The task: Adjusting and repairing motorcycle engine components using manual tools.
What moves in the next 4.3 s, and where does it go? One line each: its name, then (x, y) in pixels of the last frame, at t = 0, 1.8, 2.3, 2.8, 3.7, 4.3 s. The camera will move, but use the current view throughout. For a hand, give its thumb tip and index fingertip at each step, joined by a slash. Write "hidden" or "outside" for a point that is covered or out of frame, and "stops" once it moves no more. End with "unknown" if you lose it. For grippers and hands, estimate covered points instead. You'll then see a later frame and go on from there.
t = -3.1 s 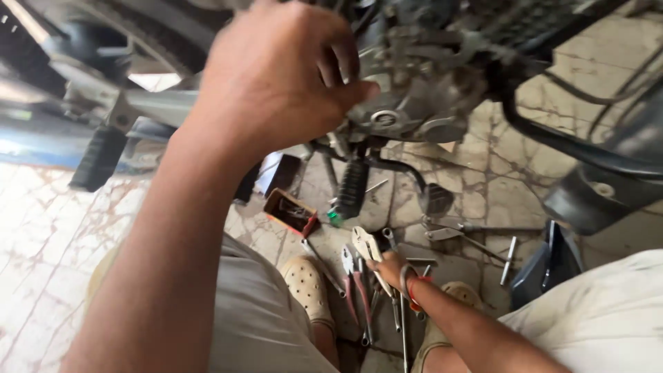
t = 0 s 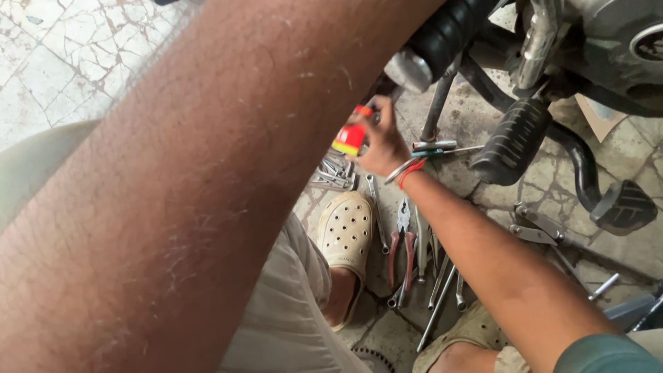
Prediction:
red Exide cardboard box: (352, 133) (377, 138) (377, 138) (377, 138) hidden hidden
right hand: (349, 152)/(346, 128) (296, 194)/(298, 194) (296, 197)/(298, 198) (305, 194)/(307, 184) outside unknown

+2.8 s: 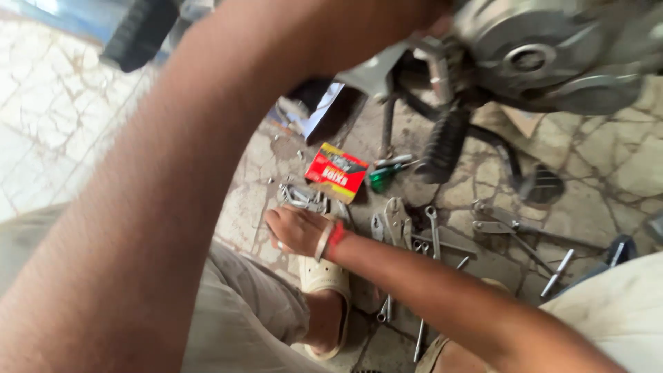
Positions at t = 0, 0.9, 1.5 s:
right hand: (275, 234)/(276, 224) outside outside

